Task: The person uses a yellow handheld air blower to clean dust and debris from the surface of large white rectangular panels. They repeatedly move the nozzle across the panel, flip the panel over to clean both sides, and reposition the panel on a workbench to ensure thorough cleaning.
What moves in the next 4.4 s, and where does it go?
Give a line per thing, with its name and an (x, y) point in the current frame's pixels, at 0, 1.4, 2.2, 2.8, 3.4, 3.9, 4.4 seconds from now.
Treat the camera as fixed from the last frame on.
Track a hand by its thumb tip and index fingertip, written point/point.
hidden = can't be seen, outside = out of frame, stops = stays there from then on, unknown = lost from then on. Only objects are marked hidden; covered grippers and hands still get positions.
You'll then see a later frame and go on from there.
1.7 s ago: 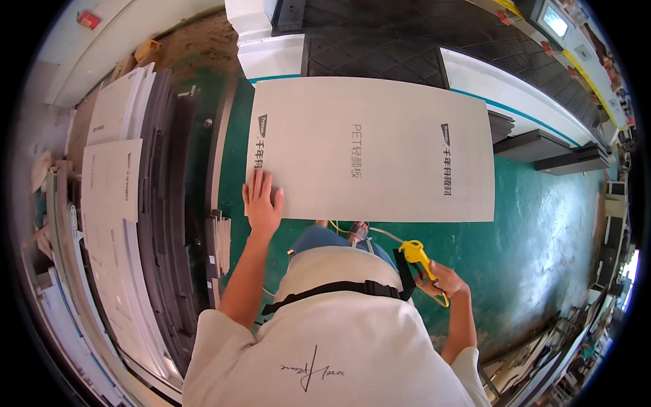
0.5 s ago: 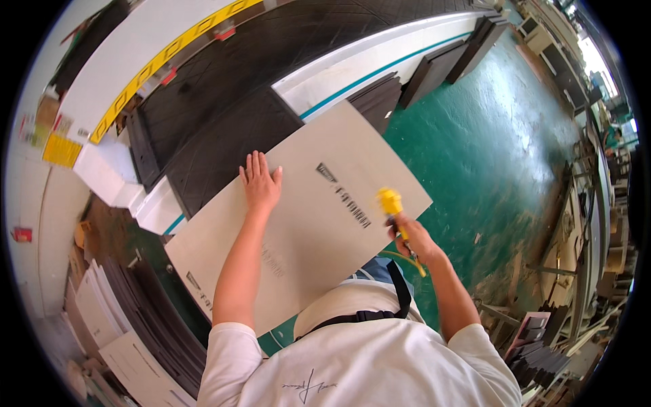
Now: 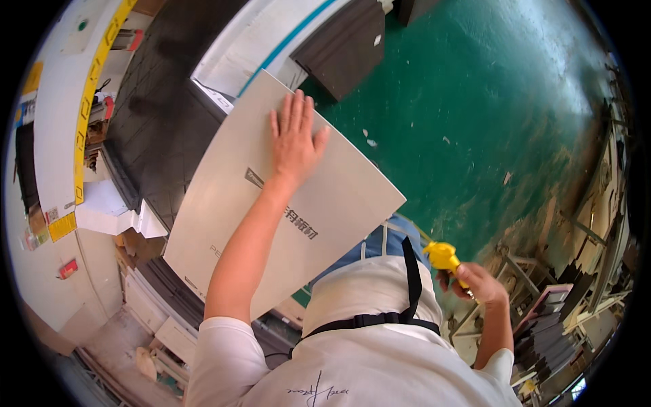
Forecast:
large white rectangular panel: (267, 209) (267, 209) (256, 224) (166, 182) (164, 191) (170, 193) (175, 206)
yellow air blower gun with hose: (444, 258) (290, 315) (373, 320) (346, 206) (313, 245) (222, 300) (178, 327)
left hand: (324, 129)/(304, 98) (241, 324)/(229, 323) (274, 299)/(271, 280) (113, 265)/(88, 255) (93, 263)/(97, 254) (93, 265)/(100, 248) (97, 267)/(108, 259)
right hand: (466, 258)/(445, 274) (294, 324)/(313, 323) (389, 334)/(378, 313) (351, 233)/(353, 200) (332, 264)/(326, 223) (237, 305)/(213, 288) (195, 334)/(180, 319)

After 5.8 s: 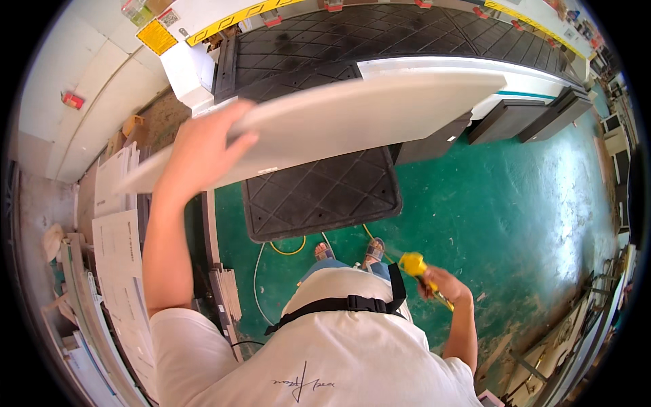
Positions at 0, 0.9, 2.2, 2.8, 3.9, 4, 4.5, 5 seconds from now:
large white rectangular panel: (315, 124) (330, 179) (332, 175) (329, 176) (339, 186) stops
yellow air blower gun with hose: (415, 267) (367, 157) (220, 230) (213, 222) (201, 214) stops
small metal scraper blade: hidden hidden outside (403, 74) (386, 75) (387, 76) (421, 70) (390, 80)
left hand: (253, 140)/(245, 112) (335, 247)/(331, 216) (236, 234)/(228, 231) (224, 220)/(225, 227) (211, 205)/(215, 221) stops
right hand: (427, 267)/(420, 275) (367, 165)/(361, 177) outside (403, 70)/(399, 78) (394, 82)/(394, 80) (398, 82)/(398, 80) (423, 79)/(423, 77) (393, 90)/(394, 87)

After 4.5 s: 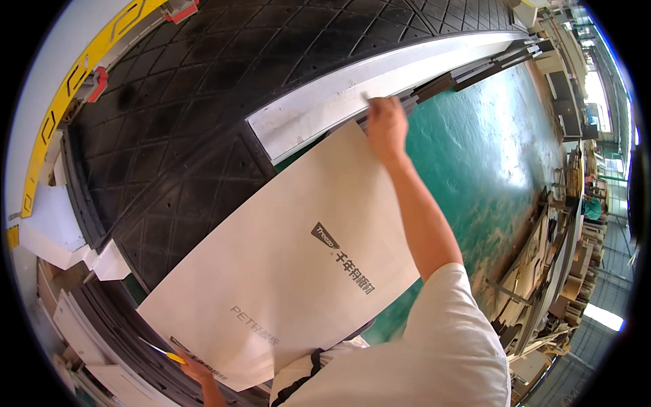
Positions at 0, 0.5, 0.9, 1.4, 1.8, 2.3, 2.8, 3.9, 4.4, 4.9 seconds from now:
large white rectangular panel: (285, 268) (285, 269) (287, 272) (282, 276) (281, 279) (270, 285) (261, 294) (256, 308) (253, 314) (252, 313)
yellow air blower gun with hose: (176, 358) (175, 358) (177, 357) (178, 356) (181, 354) (181, 351) (189, 344) (195, 344) stops
small metal scraper blade: (366, 99) (321, 149) (351, 109) (232, 207) hidden hidden hidden hidden hidden hidden
left hand: (176, 348)/(190, 354) (175, 349)/(189, 352) (177, 349)/(192, 355) (179, 348)/(192, 353) (182, 346)/(196, 353) (181, 343)/(196, 350) (191, 337)/(203, 341) (203, 346)/(208, 340) (205, 347)/(210, 345) (209, 344)/(209, 341)
right hand: (368, 109)/(367, 106) (327, 158)/(327, 150) (356, 117)/(357, 112) (251, 200)/(246, 198) (315, 147)/(315, 147) (313, 140)/(316, 138) (175, 266)/(174, 268) (147, 293)/(148, 293) (143, 307)/(144, 306) (139, 318)/(138, 317)

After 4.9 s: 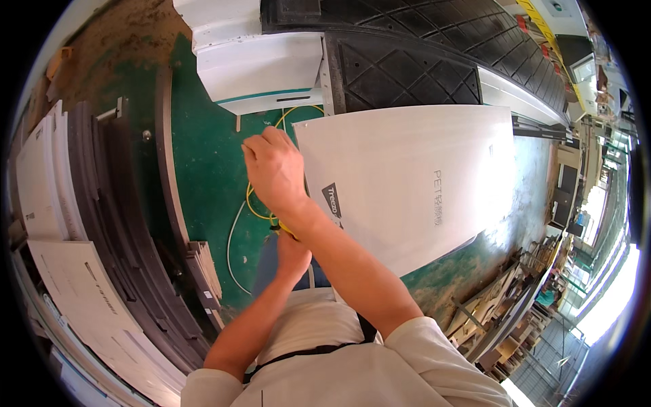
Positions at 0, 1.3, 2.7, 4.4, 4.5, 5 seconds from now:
large white rectangular panel: (419, 191) (408, 171) (408, 129) stops
yellow air blower gun with hose: (286, 228) (293, 238) (341, 323) (414, 299) (414, 298) (419, 293)
left hand: (320, 228)/(311, 227) (319, 227)/(301, 224) (347, 315)/(349, 315) (417, 291)/(416, 289) (417, 291)/(416, 289) (423, 286)/(421, 284)
right hand: (251, 148)/(252, 146) (334, 206)/(324, 207) (328, 251)/(327, 252) (315, 288)/(312, 286) (309, 291)/(305, 288) (360, 274)/(359, 278)

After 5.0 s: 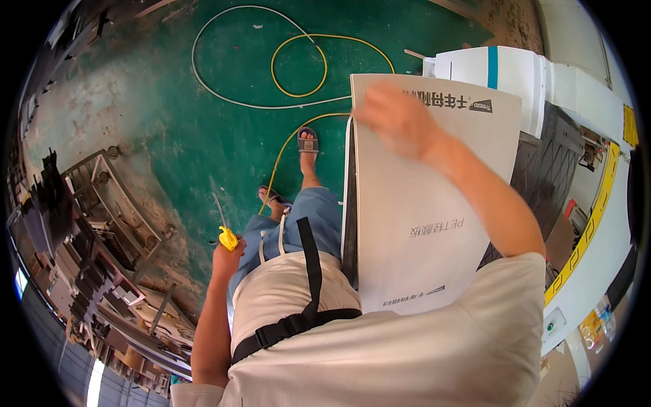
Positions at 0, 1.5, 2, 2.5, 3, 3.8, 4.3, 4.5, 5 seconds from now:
large white rectangular panel: (432, 206) (432, 206) (432, 206) (432, 206) (432, 206) (396, 210) (399, 222) (405, 220) (413, 223)
yellow air blower gun with hose: (228, 239) (242, 277) (262, 293) (287, 307) (306, 296) (337, 301) (344, 304) (346, 302) (348, 294)
small metal scraper blade: hidden hidden hidden hidden hidden (456, 294) (411, 307) (461, 297) (335, 326)
left hand: (241, 242)/(240, 239) (252, 281)/(251, 279) (274, 296)/(273, 293) (298, 310)/(296, 307) (317, 303)/(313, 299) (352, 301)/(343, 298) (359, 305)/(350, 302) (360, 305)/(352, 301) (360, 302)/(354, 295)
right hand: (367, 127)/(362, 124) (366, 305)/(362, 304) (361, 292)/(358, 290) (362, 317)/(360, 315) (361, 333)/(362, 332) (455, 299)/(458, 297) (416, 312)/(416, 311) (455, 302)/(457, 300) (340, 330)/(341, 329)

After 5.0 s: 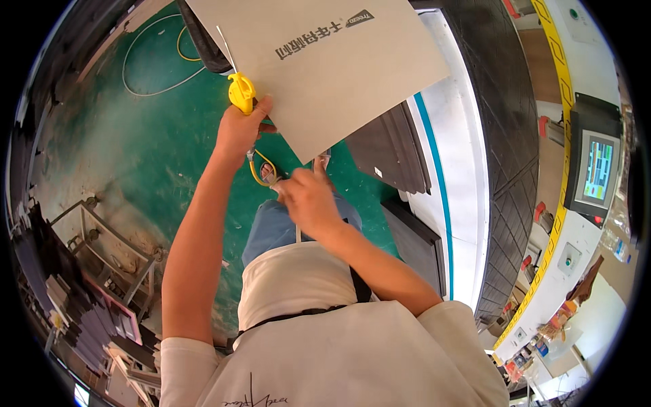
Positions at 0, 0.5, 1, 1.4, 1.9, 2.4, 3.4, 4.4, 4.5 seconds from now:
large white rectangular panel: (310, 25) (305, 7) (292, 0) outside hidden hidden outside hidden hidden
yellow air blower gun with hose: (242, 94) (252, 180) (229, 132) (229, 132) (229, 132) (215, 144) outside hidden hidden
small metal scraper blade: (273, 182) (337, 145) (327, 104) (246, 160) hidden hidden (354, 115) (368, 372) (410, 282)
left hand: (270, 101)/(268, 109) (241, 183)/(238, 177) (228, 201)/(227, 193) (206, 185)/(209, 183) (209, 130)/(210, 129) (200, 148)/(200, 140) outside/(97, 6) unknown
right hand: (288, 189)/(287, 185) (339, 157)/(340, 151) (320, 116)/(318, 117) (230, 161)/(238, 164) (239, 156)/(243, 157) (231, 144)/(235, 147) (346, 97)/(348, 106) (397, 345)/(408, 296) (534, 222)/(512, 205)

